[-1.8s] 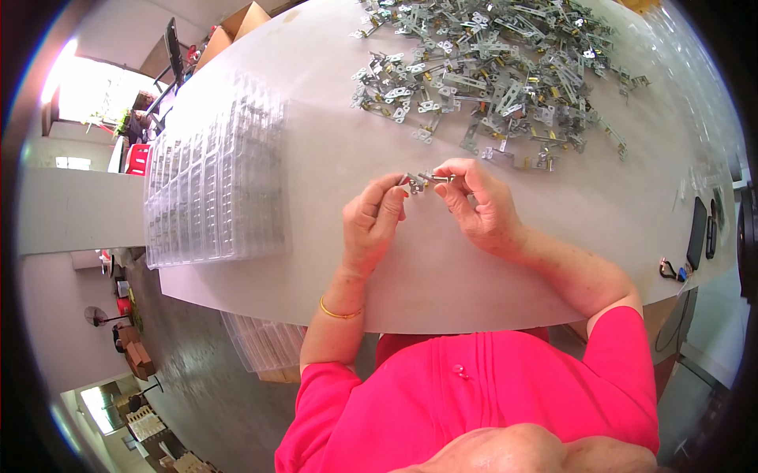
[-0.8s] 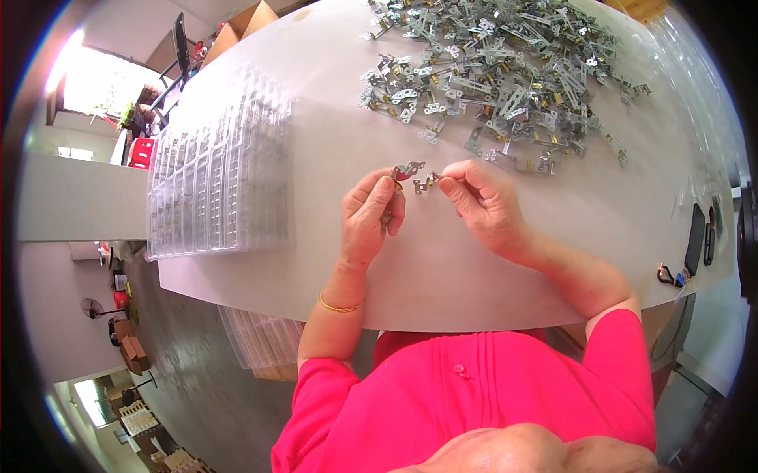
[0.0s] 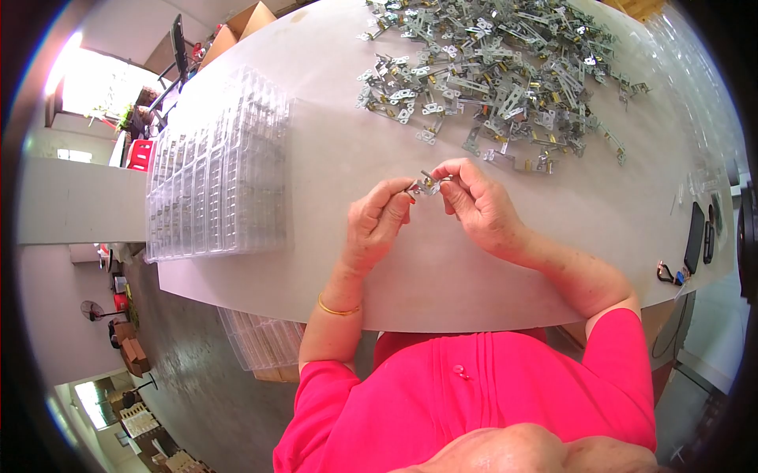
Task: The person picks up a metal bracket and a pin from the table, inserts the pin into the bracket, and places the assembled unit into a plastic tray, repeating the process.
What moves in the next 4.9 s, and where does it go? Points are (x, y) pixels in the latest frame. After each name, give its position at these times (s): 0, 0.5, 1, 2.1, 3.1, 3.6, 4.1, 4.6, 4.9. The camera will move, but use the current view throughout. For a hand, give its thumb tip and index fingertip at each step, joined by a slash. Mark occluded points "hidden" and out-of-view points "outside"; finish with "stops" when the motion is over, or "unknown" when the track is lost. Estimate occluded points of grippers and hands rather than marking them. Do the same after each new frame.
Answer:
silver metal bracket: (410, 190) (423, 205) (407, 201) (410, 200) (427, 203) (394, 199) (411, 201) (422, 215) (413, 202)
thin metal pin tool: (443, 180) (438, 189) (432, 201) (435, 190) (434, 194) (439, 182) (440, 188) (437, 193) (440, 182)
left hand: (407, 193)/(414, 184) (418, 208)/(420, 204) (398, 186)/(411, 192) (405, 191)/(419, 203) (434, 213)/(426, 207) (389, 181)/(412, 203) (414, 201)/(415, 211) (437, 221)/(425, 216) (424, 205)/(415, 200)
right hand: (441, 186)/(438, 178) (442, 184)/(436, 190) (439, 205)/(435, 200) (439, 196)/(439, 193) (438, 200)/(435, 193) (442, 189)/(436, 185) (443, 191)/(438, 187) (440, 203)/(433, 191) (439, 190)/(436, 188)

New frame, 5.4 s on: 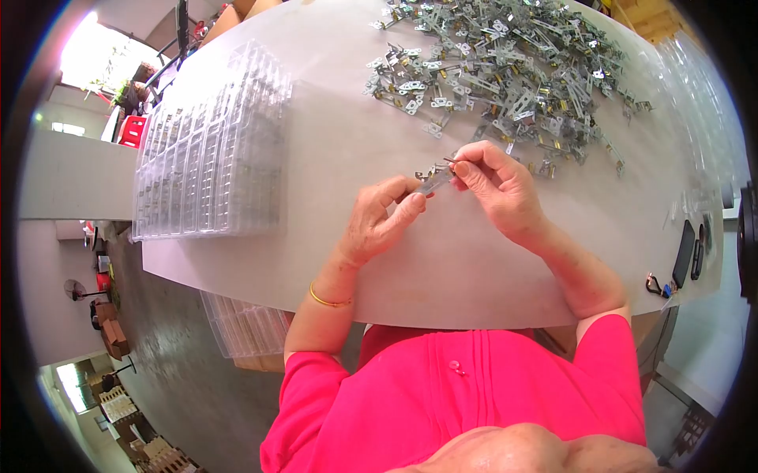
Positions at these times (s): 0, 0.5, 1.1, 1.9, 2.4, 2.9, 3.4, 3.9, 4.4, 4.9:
silver metal bracket: (429, 184) (425, 175) (381, 145) (368, 156) (369, 158) (152, 129) (174, 112) (177, 117) hidden hidden
silver metal bracket: (436, 176) (436, 176) (436, 176) (436, 176) (436, 176) (436, 176) (436, 176) (436, 176) (436, 176) (457, 169)
thin metal pin tool: (456, 162) (455, 172) (443, 188) (431, 213) (431, 214) (432, 210) (432, 211) (432, 211) (429, 236) (425, 250)
left hand: (421, 198)/(424, 195) (427, 188)/(416, 171) (383, 161)/(375, 159) (365, 162)/(351, 159) (368, 167)/(361, 161) (160, 134)/(162, 138) (177, 113)/(174, 118) (183, 112)/(179, 118) (384, 139)/(374, 126) (456, 179)/(451, 162)
right hand: (457, 170)/(455, 167) (454, 182)/(457, 177) (444, 194)/(448, 192) (432, 216)/(433, 212) (433, 218)/(436, 215) (434, 215)/(436, 212) (435, 217)/(436, 212) (435, 214)/(436, 212) (430, 238)/(431, 234) (433, 256)/(431, 251)

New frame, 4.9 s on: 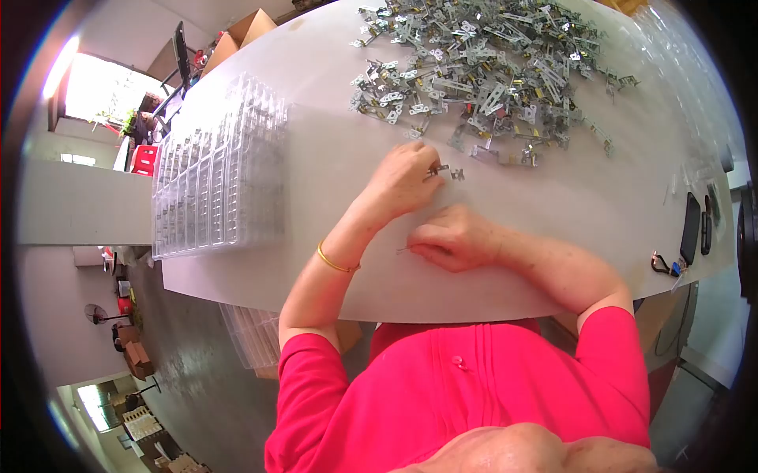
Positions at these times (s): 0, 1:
silver metal bracket: (436, 169) (376, 162)
thin metal pin tool: (412, 247) (412, 160)
left hand: (438, 179)/(432, 163) (390, 165)/(378, 163)
right hand: (421, 252)/(417, 248) (411, 164)/(410, 163)

